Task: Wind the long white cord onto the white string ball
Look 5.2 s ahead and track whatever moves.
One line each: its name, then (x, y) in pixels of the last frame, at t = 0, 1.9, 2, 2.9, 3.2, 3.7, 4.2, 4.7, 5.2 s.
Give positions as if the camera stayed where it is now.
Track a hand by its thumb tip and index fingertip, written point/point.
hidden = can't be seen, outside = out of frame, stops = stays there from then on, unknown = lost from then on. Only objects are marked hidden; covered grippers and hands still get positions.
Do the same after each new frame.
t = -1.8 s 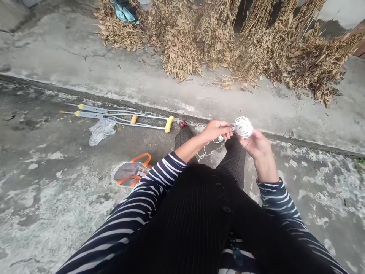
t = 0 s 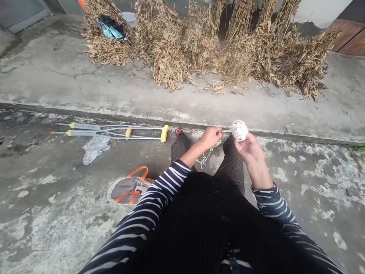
white string ball: (240, 130) (292, 57) (269, 75) (231, 116) (235, 117) (231, 121) (243, 121) (241, 118) (246, 113)
long white cord: (206, 155) hidden hidden (206, 153) (205, 156) (204, 157) (209, 144) (202, 149) (208, 152)
right hand: (242, 131)/(244, 128) (295, 65)/(295, 49) (272, 78)/(272, 66) (234, 118)/(233, 113) (237, 119)/(238, 116) (233, 123)/(234, 119) (244, 123)/(244, 121) (243, 120)/(244, 116) (245, 115)/(250, 111)

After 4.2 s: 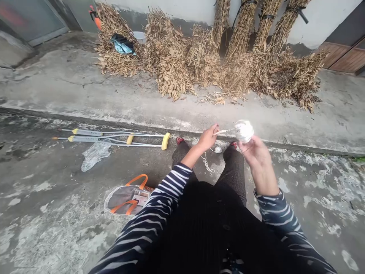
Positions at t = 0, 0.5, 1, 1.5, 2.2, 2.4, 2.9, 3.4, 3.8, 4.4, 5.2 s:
white string ball: (244, 131) (241, 128) (246, 124) (243, 121) (232, 123) (234, 121) (231, 125) (226, 154) (222, 159) (229, 155) (243, 149)
long white cord: (210, 152) (203, 158) (209, 161) (208, 159) (226, 142) (225, 143) (225, 147) (216, 138) (213, 141) (208, 165) (214, 149)
left hand: (215, 135)/(221, 129) (227, 142)/(229, 132) (225, 139)/(228, 139) (235, 137)/(234, 134) (229, 142)/(229, 145) (225, 143)/(228, 145) (225, 150)/(225, 157) (212, 124)/(217, 122) (216, 128)/(216, 130) (226, 150)/(228, 147) (213, 150)/(215, 152)
right hand: (244, 133)/(244, 131) (243, 130)/(244, 126) (245, 126)/(249, 122) (242, 125)/(247, 120) (233, 127)/(234, 121) (234, 126)/(234, 121) (234, 129)/(230, 127) (232, 157)/(226, 149) (226, 164)/(223, 156) (232, 156)/(226, 148) (249, 156)/(241, 141)

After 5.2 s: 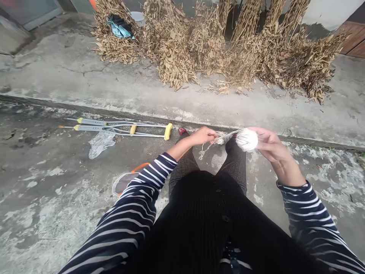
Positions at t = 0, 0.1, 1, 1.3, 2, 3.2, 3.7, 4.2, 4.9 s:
white string ball: (247, 139) (252, 136) (243, 142) (239, 145) (247, 140) (236, 145) (235, 152) (247, 133) (248, 132)
long white cord: (217, 140) (218, 138) (215, 142) (224, 130) (219, 141) (221, 143) (217, 146) (223, 140) (220, 141)
left hand: (215, 141)/(217, 143) (211, 138)/(215, 140) (230, 133)/(233, 130) (230, 126)/(226, 132) (219, 144)/(217, 147) (229, 125)/(224, 133) (229, 133)/(218, 138) (226, 143)/(222, 145) (227, 135)/(221, 141)
right hand: (252, 146)/(245, 131) (255, 144)/(251, 129) (245, 150)/(241, 129) (242, 152)/(238, 133) (248, 146)/(246, 134) (242, 151)/(238, 137) (242, 157)/(235, 143) (248, 139)/(245, 126) (251, 139)/(249, 125)

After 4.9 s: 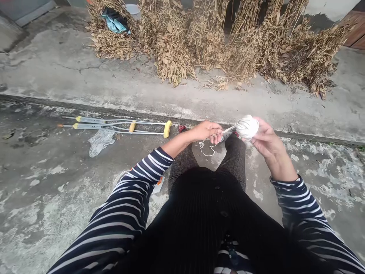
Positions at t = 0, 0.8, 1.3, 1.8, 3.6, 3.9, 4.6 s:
white string ball: (247, 127) (238, 113) (240, 104) (237, 135) hidden (304, 89) (260, 109)
long white cord: (218, 137) (210, 146) (227, 130) (221, 137) hidden (225, 106) (221, 134)
left hand: (225, 131)/(220, 137) (221, 122)/(219, 125) (232, 128)/(228, 136) (224, 119)/(221, 125) unknown
right hand: (250, 135)/(247, 121) (240, 121)/(238, 107) (239, 108)/(236, 102) (246, 134)/(233, 131) unknown

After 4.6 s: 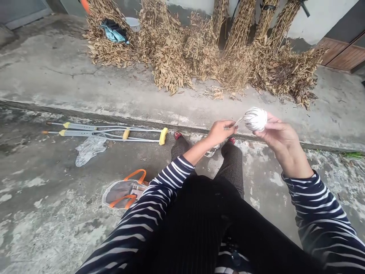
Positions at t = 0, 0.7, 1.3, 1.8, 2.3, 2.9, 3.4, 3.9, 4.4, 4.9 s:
white string ball: (255, 119) (323, 77) (249, 116) (263, 105) (359, 91) (248, 114) (237, 120) (246, 97) (228, 106) (234, 103)
long white cord: (220, 142) (226, 123) (215, 147) (217, 127) (227, 111) (217, 141) (215, 146) (209, 124) (222, 135) (219, 130)
left hand: (235, 127)/(236, 132) (201, 136)/(204, 135) (240, 119)/(237, 124) (211, 135)/(211, 137) (185, 123)/(186, 124) (243, 119)/(245, 112) (225, 132)/(227, 134) (211, 129)/(212, 131) (228, 115)/(228, 110) (225, 121)/(226, 121)
right hand: (259, 125)/(255, 111) (317, 97)/(329, 69) (252, 122)/(250, 109) (265, 114)/(266, 102) (354, 111)/outside (252, 120)/(247, 102) (237, 127)/(240, 114) (244, 106)/(249, 91) (228, 113)/(232, 101) (235, 109)/(239, 98)

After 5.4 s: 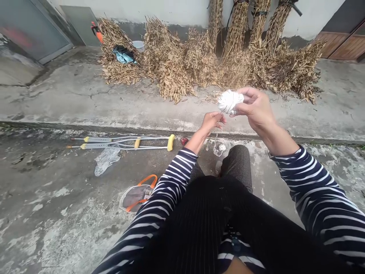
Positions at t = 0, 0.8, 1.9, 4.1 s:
white string ball: (230, 102) (227, 115) (226, 141) outside
long white cord: (217, 135) (221, 132) (212, 124) (222, 73)
left hand: (223, 115)/(224, 119) (223, 132)/(221, 137) (214, 119)/(209, 123) (189, 106)/(192, 101)
right hand: (231, 108)/(234, 96) (230, 121)/(228, 113) (230, 144)/(224, 135) outside

